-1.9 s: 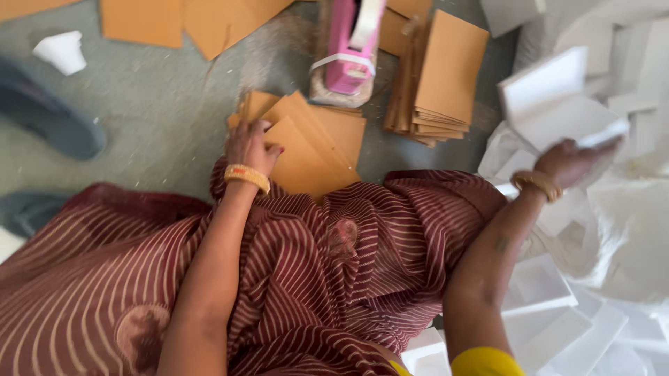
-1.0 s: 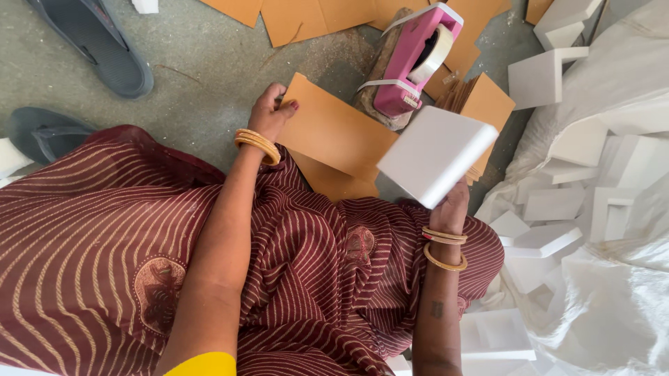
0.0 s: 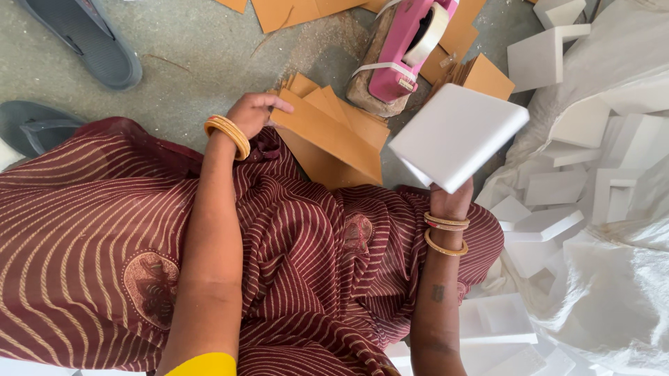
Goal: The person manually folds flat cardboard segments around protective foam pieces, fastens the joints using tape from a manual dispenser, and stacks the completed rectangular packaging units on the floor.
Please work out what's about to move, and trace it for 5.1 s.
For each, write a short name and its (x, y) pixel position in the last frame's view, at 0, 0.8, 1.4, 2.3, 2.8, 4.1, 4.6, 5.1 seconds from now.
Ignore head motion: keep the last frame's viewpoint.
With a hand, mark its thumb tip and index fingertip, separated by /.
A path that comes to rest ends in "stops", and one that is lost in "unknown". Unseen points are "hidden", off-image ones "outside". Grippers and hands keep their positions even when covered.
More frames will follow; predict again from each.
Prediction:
white L-shaped foam piece: (458, 136) (367, 137) (366, 139) (339, 143) (342, 132) (346, 142) stops
brown creased cardboard sheet: (327, 136) (307, 122) (313, 121) (314, 101) (331, 116) (353, 115) (360, 113) hidden
brown creased cardboard sheet: (488, 81) (488, 81) (488, 81) (488, 81) (488, 81) (488, 81) (481, 98) (506, 121)
left hand: (270, 114)/(291, 111) (280, 126)/(269, 83) (299, 124)/(298, 96) (315, 140)/(305, 114) (306, 151)/(304, 128) (330, 126)/(352, 111) (333, 126)/(356, 109) (341, 125)/(353, 102)
right hand: (465, 166)/(455, 154) (392, 161)/(392, 143) (379, 156)/(386, 144) (360, 154)/(386, 123) (360, 158)/(377, 142) (455, 120)/(484, 89) (471, 120)/(498, 71) (518, 137)/(529, 131)

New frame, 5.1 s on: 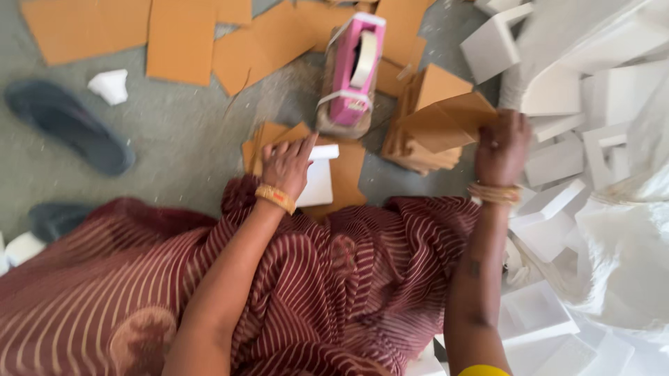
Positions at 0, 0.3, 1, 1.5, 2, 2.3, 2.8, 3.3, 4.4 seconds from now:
white L-shaped foam piece: (318, 174) (314, 178) (320, 147) (321, 148) (322, 151) (325, 155) (326, 159) (316, 157) (323, 148)
brown creased cardboard sheet: (447, 121) (348, 210) (311, 196) (312, 192) (305, 193) (314, 184) (316, 188) (312, 188) (317, 181)
left hand: (308, 160)/(313, 138) (309, 162)/(313, 145) (306, 175)/(305, 143) (309, 167)/(302, 145) (309, 163)/(304, 148) (308, 166)/(310, 149) (313, 167)/(315, 149) (301, 165)/(293, 147) (313, 158)/(308, 138)
right hand: (480, 128)/(486, 121) (377, 193)/(371, 184) (316, 172)/(324, 155) (308, 221)/(306, 192) (308, 213)/(304, 176) (320, 196)/(332, 177) (334, 169)/(337, 151) (333, 169)/(338, 151) (338, 164)/(344, 142)

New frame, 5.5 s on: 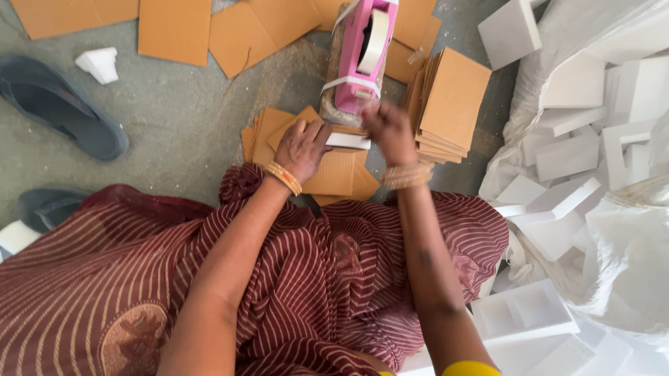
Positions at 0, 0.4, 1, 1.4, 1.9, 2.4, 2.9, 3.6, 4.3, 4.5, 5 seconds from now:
white L-shaped foam piece: (347, 141) (352, 142) (352, 138) (354, 140) (352, 140) (352, 140) (353, 146) (348, 174) (319, 116) (323, 139) (334, 142)
brown creased cardboard sheet: (348, 131) hidden hidden hidden hidden hidden (355, 136) (344, 162) hidden hidden hidden
brown creased cardboard sheet: (332, 172) (327, 177) (331, 173) (338, 175) (331, 175) (334, 174) (339, 176) (334, 193) (320, 134) (317, 150) (338, 174)
left hand: (327, 147)/(328, 128) (334, 148)/(333, 130) (330, 146)/(334, 126) (321, 143)/(334, 124) (319, 143)/(333, 122) (312, 146)/(332, 124) (313, 151)/(333, 130) (319, 170)/(332, 154) (295, 154)/(275, 149) (313, 177)/(301, 185) (329, 150)/(323, 110)
right hand: (364, 112)/(361, 119) (345, 163)/(344, 165) (344, 153)/(362, 155) (370, 148)/(385, 110) (334, 151)/(389, 109) (377, 132)/(386, 103) (356, 115)/(373, 83) (348, 154)/(364, 130) (347, 171)/(364, 133) (350, 164)/(359, 129) (352, 157)/(342, 128)

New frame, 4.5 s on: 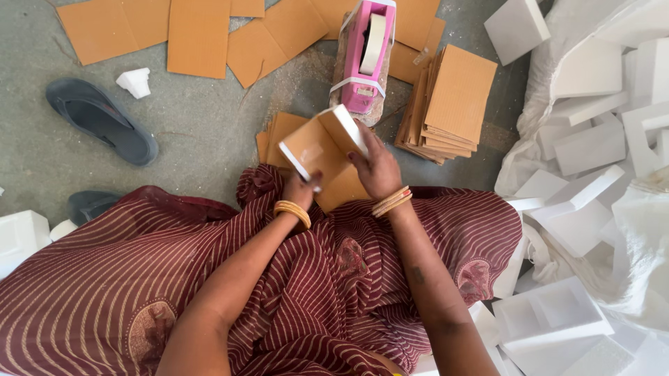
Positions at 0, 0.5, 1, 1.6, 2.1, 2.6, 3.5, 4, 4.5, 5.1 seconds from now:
white L-shaped foam piece: (326, 134) (332, 133) (340, 133) (336, 131) (344, 132) (348, 130) (355, 129) (354, 130) (350, 138) (353, 164)
brown creased cardboard sheet: (321, 144) (337, 163) (337, 162) (329, 161) (337, 161) (338, 157) (334, 161) (340, 160) (338, 164) (341, 181)
left hand: (321, 173)/(311, 181) (329, 141)/(319, 101) (334, 142)/(321, 116) (327, 128)/(327, 115) (328, 138)/(325, 124) (329, 137)/(327, 123) (332, 135)/(334, 120) (319, 136)/(335, 120) (316, 144)/(331, 128) (326, 157)/(335, 142)
right hand: (348, 154)/(355, 119) (351, 148)/(340, 120) (346, 148)/(363, 107) (346, 144)/(353, 122) (346, 142)/(348, 120) (373, 77)/(368, 80) (346, 141)/(351, 149) (374, 122)/(387, 97) (352, 112)/(371, 81) (350, 145)/(369, 112)

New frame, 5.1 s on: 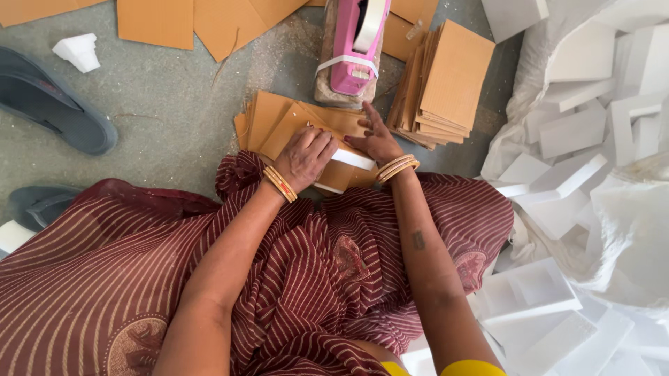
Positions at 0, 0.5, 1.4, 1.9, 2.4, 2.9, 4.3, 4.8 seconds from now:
white L-shaped foam piece: (351, 159) (339, 139) (330, 116) (330, 128) (350, 134) (354, 132) (355, 130) (353, 139)
brown creased cardboard sheet: (345, 146) (340, 124) (318, 124) (304, 124) (356, 122) hidden hidden hidden
brown creased cardboard sheet: (338, 176) (334, 171) (329, 151) (327, 157) (344, 150) (350, 148) (353, 145) (349, 151)
left hand: (323, 153)/(334, 137) (317, 147)/(322, 129) (316, 145)/(283, 128) (325, 148)/(317, 95) (324, 134)/(321, 111) (326, 135)/(322, 107) (331, 135)/(328, 110) (333, 143)/(332, 121)
right hand: (347, 137)/(366, 99) (373, 125)/(367, 120) (358, 166)/(370, 142) (360, 159)/(365, 131) (385, 133)/(382, 110) (373, 96)/(371, 105) (363, 103)/(383, 72) (346, 112)/(369, 76)

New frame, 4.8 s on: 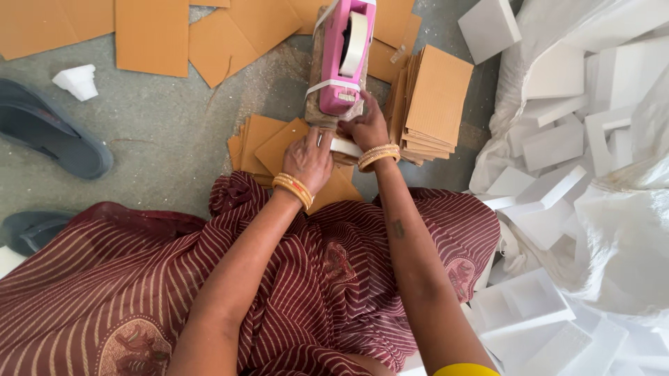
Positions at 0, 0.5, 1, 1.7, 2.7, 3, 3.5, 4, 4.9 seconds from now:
white L-shaped foam piece: (346, 148) (352, 180) (364, 139) (354, 165) hidden hidden hidden hidden hidden
brown creased cardboard sheet: hidden (352, 166) (355, 160) (346, 199) hidden hidden hidden hidden hidden
brown creased cardboard sheet: (343, 160) (336, 194) hidden hidden hidden hidden hidden hidden hidden
white L-shaped foam piece: (546, 198) (546, 198) (546, 198) (546, 198) (546, 198) (546, 198) (553, 197) (563, 143) (406, 151)
brown creased cardboard sheet: (329, 186) (329, 186) (329, 186) (329, 186) (329, 186) (329, 186) (329, 186) (329, 162) (323, 150)
left hand: (328, 153)/(326, 132) (331, 179)/(335, 161) (331, 194)/(330, 168) (336, 162)/(308, 144) (318, 164)/(305, 156) (313, 178)/(301, 166) (315, 165)/(304, 149) (312, 163)/(300, 126) (278, 145)/(269, 129)
right hand: (339, 123)/(360, 90) (342, 162)/(365, 135) (383, 138)/(373, 133) (370, 183)/(366, 164) unknown

